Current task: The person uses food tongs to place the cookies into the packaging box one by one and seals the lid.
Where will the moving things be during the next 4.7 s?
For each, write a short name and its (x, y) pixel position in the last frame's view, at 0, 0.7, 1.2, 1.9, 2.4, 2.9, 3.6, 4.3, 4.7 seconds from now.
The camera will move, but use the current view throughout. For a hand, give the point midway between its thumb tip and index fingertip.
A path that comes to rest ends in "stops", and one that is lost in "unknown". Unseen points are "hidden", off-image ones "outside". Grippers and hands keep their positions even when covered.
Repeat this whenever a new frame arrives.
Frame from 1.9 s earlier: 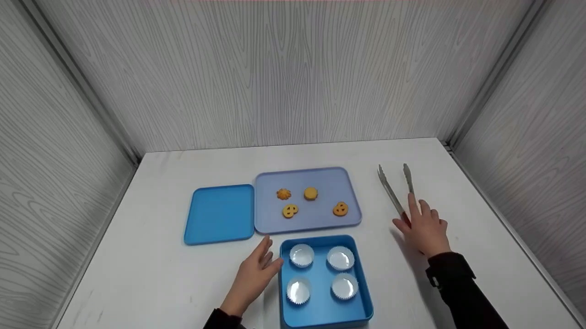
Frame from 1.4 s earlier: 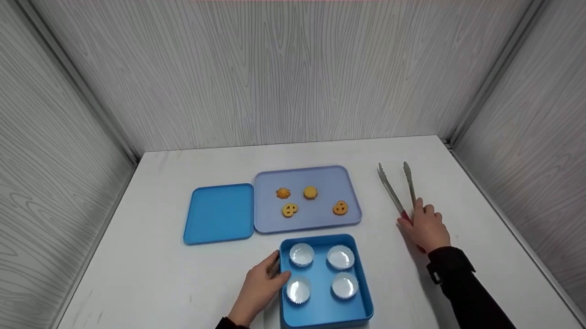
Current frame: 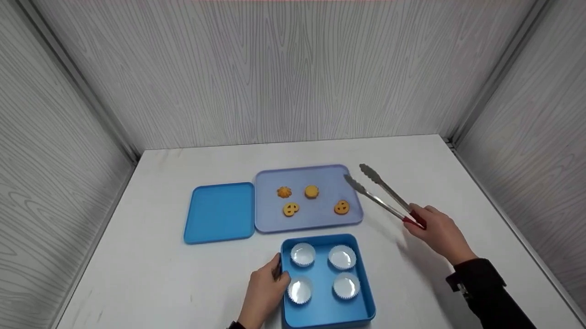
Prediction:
metal tongs with red handle: (388, 201) (382, 220) (381, 221) (383, 222) (390, 221) (379, 217) stops
golden-brown pretzel-shaped cookie: (342, 207) (342, 207) (342, 207) (354, 212) (353, 212) (345, 205) (336, 202) stops
right hand: (403, 212) (400, 229) (399, 231) (401, 230) (414, 234) (400, 229) (394, 229) (391, 226) (397, 228)

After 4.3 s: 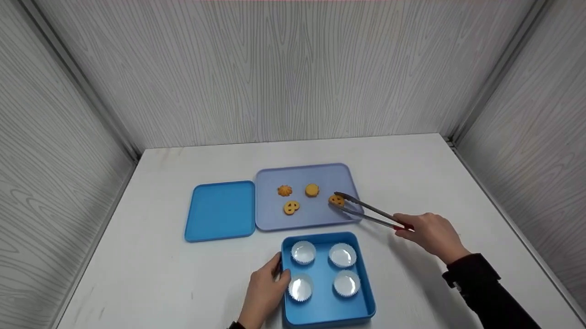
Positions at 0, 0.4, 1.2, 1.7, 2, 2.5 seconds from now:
metal tongs with red handle: (375, 214) (378, 215) (395, 244) (395, 254) (392, 254) (388, 256)
golden-brown pretzel-shaped cookie: (337, 200) (338, 199) (341, 232) (343, 247) stops
right hand: (391, 224) (397, 226) (422, 249) (421, 257) (418, 258) (413, 259)

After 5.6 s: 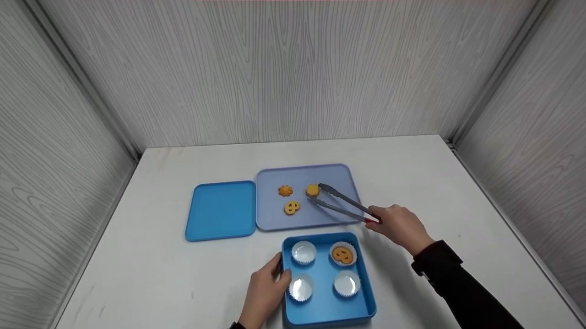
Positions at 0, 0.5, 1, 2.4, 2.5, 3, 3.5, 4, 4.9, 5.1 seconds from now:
metal tongs with red handle: (348, 206) (343, 203) (342, 203) (350, 211) (349, 212) (346, 237) (342, 251) stops
round yellow cookie: (312, 190) (312, 190) (313, 189) (323, 196) (322, 198) (312, 226) (308, 244) (306, 247) (299, 251) (299, 251)
right hand: (366, 220) (358, 217) (355, 216) (370, 223) (372, 225) (375, 245) (370, 258) stops

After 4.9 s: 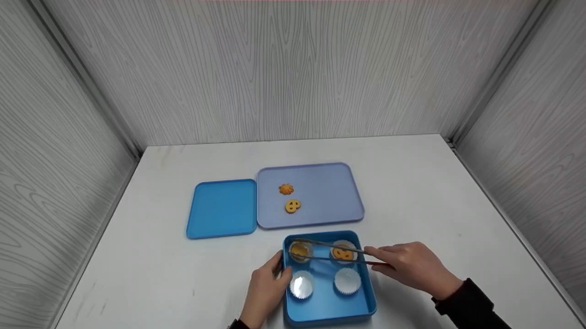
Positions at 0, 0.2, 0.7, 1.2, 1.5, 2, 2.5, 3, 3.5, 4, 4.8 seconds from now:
metal tongs with red handle: (339, 253) (341, 252) (349, 251) (355, 239) (354, 229) (350, 218) (342, 213) (332, 213) stops
right hand: (364, 256) (367, 256) (374, 253) (378, 245) (378, 236) (371, 226) (361, 224) (353, 223) stops

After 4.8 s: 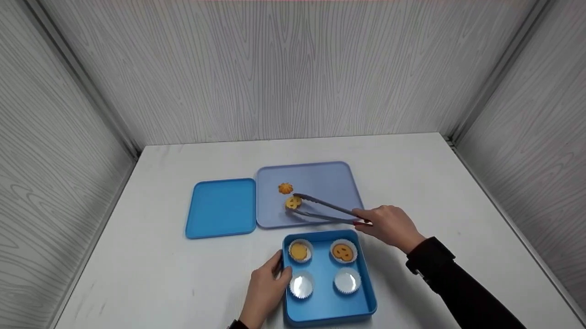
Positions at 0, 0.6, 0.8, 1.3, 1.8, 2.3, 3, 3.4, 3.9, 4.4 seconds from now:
metal tongs with red handle: (331, 211) (347, 213) (356, 217) (375, 228) (395, 244) (408, 263) (405, 274) (402, 276) (396, 278) (397, 279)
yellow pretzel-shaped cookie: (293, 203) (304, 201) (311, 202) (324, 211) (335, 227) (343, 254) (346, 270) (347, 275) (345, 277) (343, 280)
right hand: (350, 218) (368, 221) (378, 225) (402, 237) (422, 249) (436, 264) (431, 275) (433, 278) (427, 278) (424, 278)

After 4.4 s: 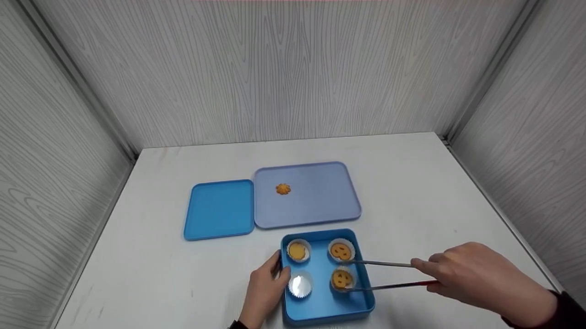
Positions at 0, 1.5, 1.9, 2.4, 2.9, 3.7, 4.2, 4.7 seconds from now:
metal tongs with red handle: (394, 276) (397, 249) (393, 237) (387, 226) (370, 217) (341, 206) (328, 200) (317, 197)
right hand: (421, 275) (420, 250) (419, 241) (413, 233) (395, 225) (364, 214) (348, 208) (336, 206)

